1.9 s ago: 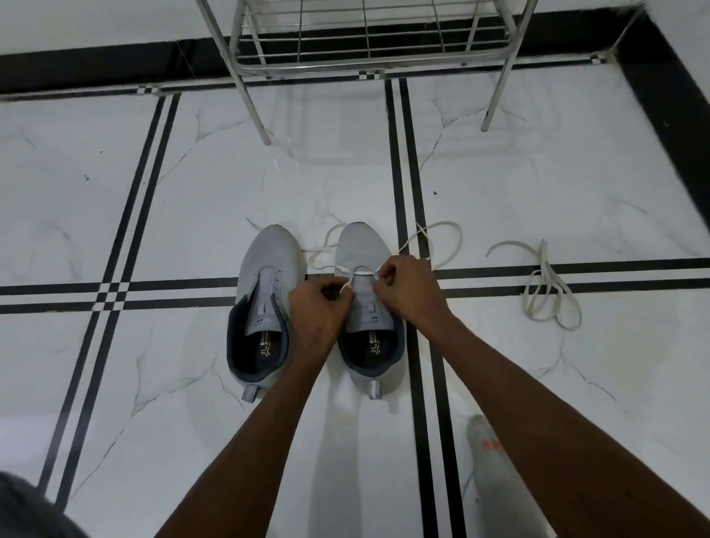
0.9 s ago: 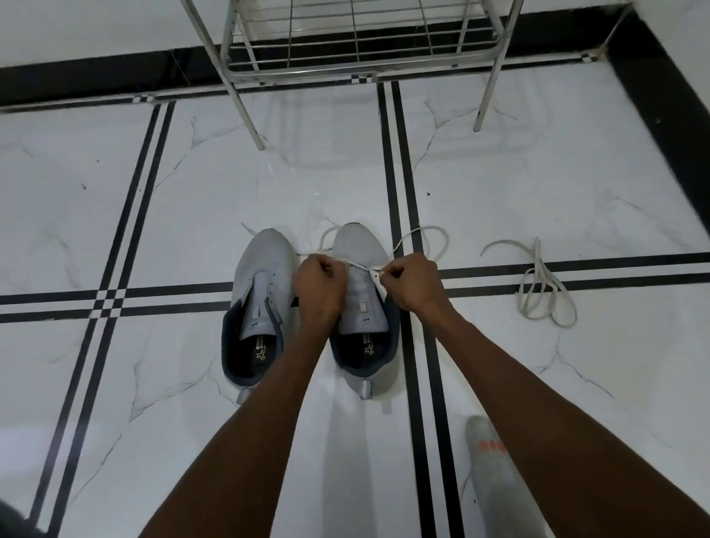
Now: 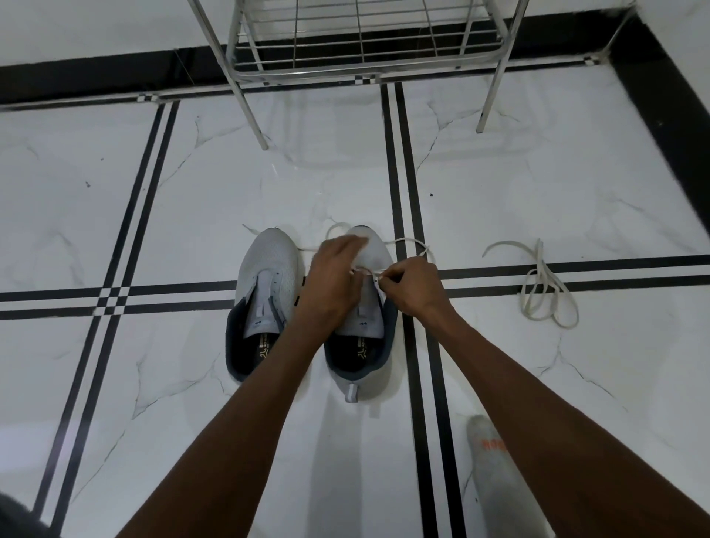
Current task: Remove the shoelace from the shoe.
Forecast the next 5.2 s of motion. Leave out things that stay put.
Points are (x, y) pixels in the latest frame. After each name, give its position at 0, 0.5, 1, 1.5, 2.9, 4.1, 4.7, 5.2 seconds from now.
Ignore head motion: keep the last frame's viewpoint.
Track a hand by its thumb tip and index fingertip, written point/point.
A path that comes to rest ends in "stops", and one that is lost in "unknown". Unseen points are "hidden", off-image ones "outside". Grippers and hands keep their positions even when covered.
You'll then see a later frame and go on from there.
white shoelace: (366, 270) (338, 259) (332, 253) (339, 242) (334, 261) (352, 247) (377, 259) (410, 264)
left hand: (357, 272)/(362, 246) (304, 249)/(302, 237) (290, 252)/(300, 252) (353, 265)/(356, 268) (316, 253)/(306, 247) (360, 280)/(359, 286) (347, 280)/(349, 280) (342, 282)/(344, 281)
right hand: (385, 278)/(381, 286) (394, 276)/(390, 286) (397, 277)/(393, 286) (390, 278)/(389, 286) (398, 279)/(395, 291) (372, 273)/(374, 261) (419, 259)/(426, 241) (454, 250)/(457, 253)

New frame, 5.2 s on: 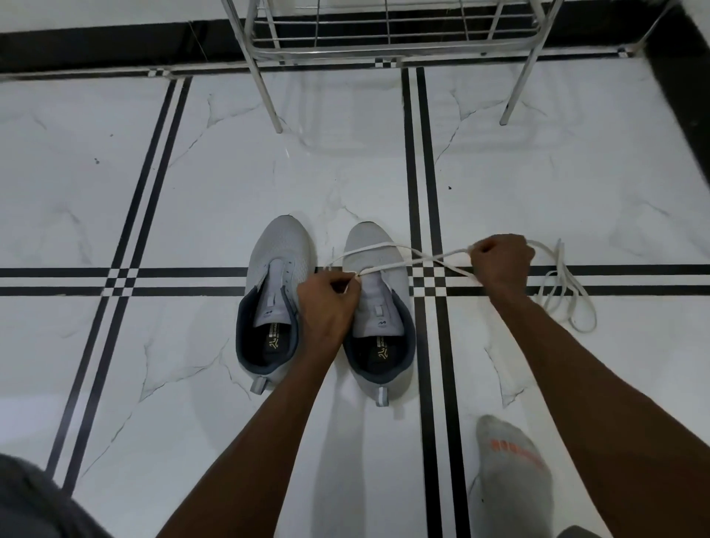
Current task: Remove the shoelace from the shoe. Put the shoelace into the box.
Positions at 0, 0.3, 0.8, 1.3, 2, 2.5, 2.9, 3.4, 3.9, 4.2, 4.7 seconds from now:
white shoelace: (427, 260) (428, 257) (450, 263) (407, 238) (524, 185) (594, 250) (551, 265) (598, 251) stops
left hand: (356, 275)/(357, 274) (363, 274)/(363, 272) (355, 278)/(356, 278) (346, 247)/(349, 247) (466, 177)/(507, 228) (542, 249)/(548, 259) (529, 231)/(522, 227) outside outside outside outside
right hand: (471, 247)/(474, 250) (376, 273)/(379, 269) (470, 243)/(466, 249) (399, 236)/(403, 236) (518, 143)/(516, 143) (606, 248)/(605, 244) (552, 262)/(561, 258) outside outside outside outside

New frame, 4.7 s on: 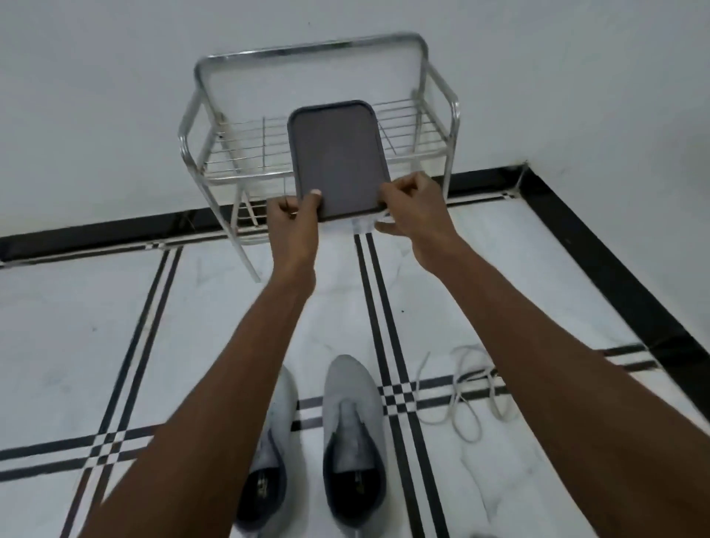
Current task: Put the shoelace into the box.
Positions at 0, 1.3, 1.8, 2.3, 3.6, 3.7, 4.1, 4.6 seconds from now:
clear plastic box: (344, 200) (425, 401) (423, 398) (429, 395) stops
dark brown box lid: (338, 160) (432, 388) (428, 383) (434, 379) (440, 384) (440, 380) (365, 349) (333, 352)
bunch of white shoelaces: hidden hidden hidden hidden hidden hidden (428, 412) (418, 394)
left hand: (317, 192)/(302, 206) (395, 391)/(391, 393) (395, 378)/(396, 385) (407, 374)/(407, 385) (407, 375)/(414, 384) (403, 375)/(411, 381) (341, 355)/(349, 357) (311, 359)/(319, 360)
right hand: (383, 192)/(391, 193) (458, 403)/(466, 400) (441, 382)/(448, 375) (445, 381)/(448, 376) (462, 369)/(461, 376) (465, 359)/(461, 371) (434, 382)/(432, 378) (409, 424)/(406, 377)

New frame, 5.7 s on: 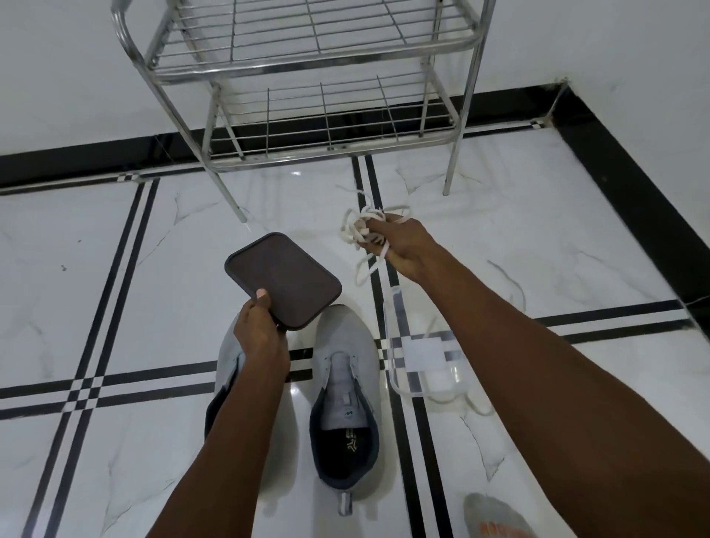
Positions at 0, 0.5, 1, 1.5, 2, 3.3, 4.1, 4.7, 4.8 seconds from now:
clear plastic box: (427, 346) (427, 346) (427, 346) (427, 346) (427, 346) (416, 357) (254, 122) (212, 45) (213, 46)
dark brown box lid: (283, 281) (292, 283) (314, 238) (300, 164) (433, 327) (418, 332) (248, 103) outside outside
bunch of white shoelaces: (369, 231) (364, 286) stops
left hand: (267, 293)/(272, 291) (274, 294)/(281, 294) (281, 249)/(295, 245) (247, 167)/(262, 155) (391, 312)/(390, 309) (377, 317)/(375, 314) (194, 133)/(180, 114) outside outside
right hand: (364, 224)/(361, 223) (369, 287)/(371, 281) (356, 237)/(350, 230) (349, 178)/(348, 165) (461, 315)/(473, 328) (449, 326)/(451, 332) (284, 63)/(295, 74) outside outside

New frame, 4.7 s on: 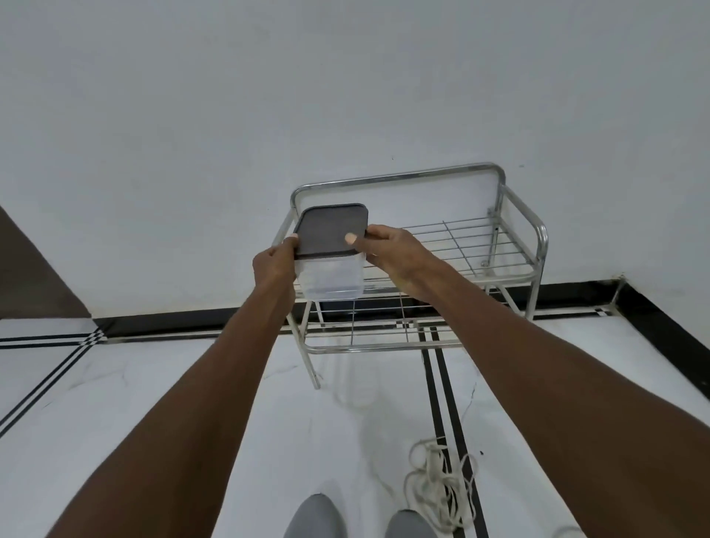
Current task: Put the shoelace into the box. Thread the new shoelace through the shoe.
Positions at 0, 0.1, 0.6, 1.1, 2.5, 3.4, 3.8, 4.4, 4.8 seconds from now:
bunch of white shoelaces: (439, 486) (439, 486) (439, 486) (439, 486) (439, 486) (445, 482) (448, 499) (444, 515) (444, 514)
left hand: (300, 238)/(299, 252) (300, 237)/(301, 245) (297, 235)/(302, 242) (362, 349)/(366, 349) outside (426, 456)/(426, 457) (428, 417)/(431, 432) (432, 451)/(430, 479) (403, 457)/(407, 487)
right hand: (348, 243)/(348, 237) (344, 259)/(348, 233) (354, 259)/(365, 242) (400, 325)/(408, 314) outside (472, 501)/(468, 486) (465, 432)/(457, 434) (475, 468)/(464, 479) (498, 459)/(488, 464)

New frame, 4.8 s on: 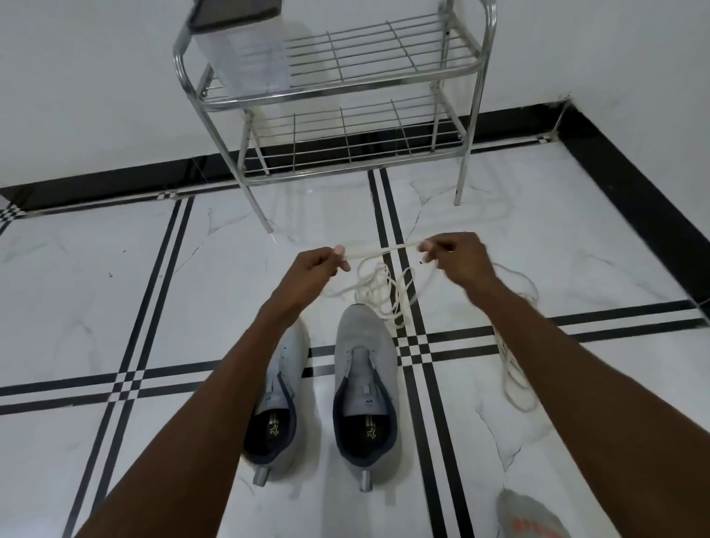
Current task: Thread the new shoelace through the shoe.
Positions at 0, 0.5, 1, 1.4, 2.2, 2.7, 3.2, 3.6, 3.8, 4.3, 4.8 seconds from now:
left hand: (343, 247)/(348, 272) (353, 260)/(355, 282) (348, 303)/(355, 292) (336, 321)/(335, 325) (303, 351)/(295, 340) (347, 357)/(344, 349) (346, 353)/(349, 347) (340, 353)/(348, 357) (349, 352)/(348, 354) (261, 333)/(251, 320) (306, 340)/(312, 340)
right hand: (428, 244)/(420, 250) (402, 264)/(395, 273) (362, 301)/(353, 283) (373, 333)/(370, 333) (368, 348)/(363, 345) (365, 353)/(362, 352) (363, 351)/(361, 358) (358, 356)/(353, 360) (360, 357)/(362, 354) (369, 357)/(367, 356) (368, 356)/(367, 356)

